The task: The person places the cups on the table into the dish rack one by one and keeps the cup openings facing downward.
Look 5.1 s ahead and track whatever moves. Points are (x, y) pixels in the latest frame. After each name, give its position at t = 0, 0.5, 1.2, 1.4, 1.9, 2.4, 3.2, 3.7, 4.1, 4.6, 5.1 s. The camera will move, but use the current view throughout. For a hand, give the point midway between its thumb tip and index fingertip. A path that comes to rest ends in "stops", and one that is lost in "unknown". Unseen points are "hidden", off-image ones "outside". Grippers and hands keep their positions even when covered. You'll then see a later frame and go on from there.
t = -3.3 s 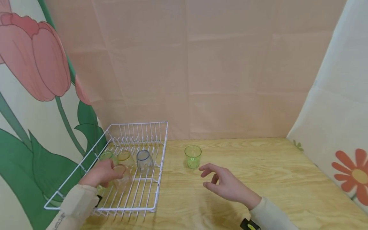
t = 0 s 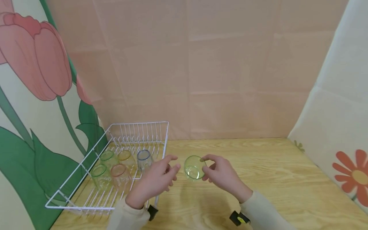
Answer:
light green transparent cup: (194, 168) (193, 172) (195, 174) (196, 176) (197, 175) (197, 172) (195, 173) (196, 176) (194, 176) (192, 177) (190, 179)
left hand: (189, 162) (197, 167) (198, 169) (200, 171) (205, 174) (201, 166) (200, 170) (201, 171) (199, 169) (201, 172) (201, 175)
right hand: (211, 164) (210, 167) (211, 160) (211, 160) (210, 164) (209, 162) (208, 166) (208, 169) (205, 172) (203, 176) (202, 180)

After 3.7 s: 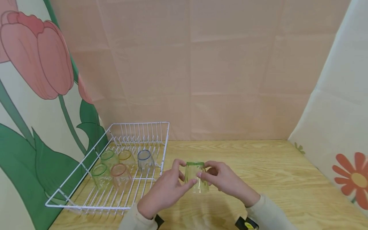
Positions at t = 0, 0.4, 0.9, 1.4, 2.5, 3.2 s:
light green transparent cup: (196, 177) (194, 177) (192, 178) (190, 180) (154, 164) (142, 173)
left hand: (201, 172) (200, 169) (201, 173) (201, 175) (164, 159) (149, 170)
right hand: (208, 170) (205, 173) (203, 177) (202, 180) (203, 185) (203, 186)

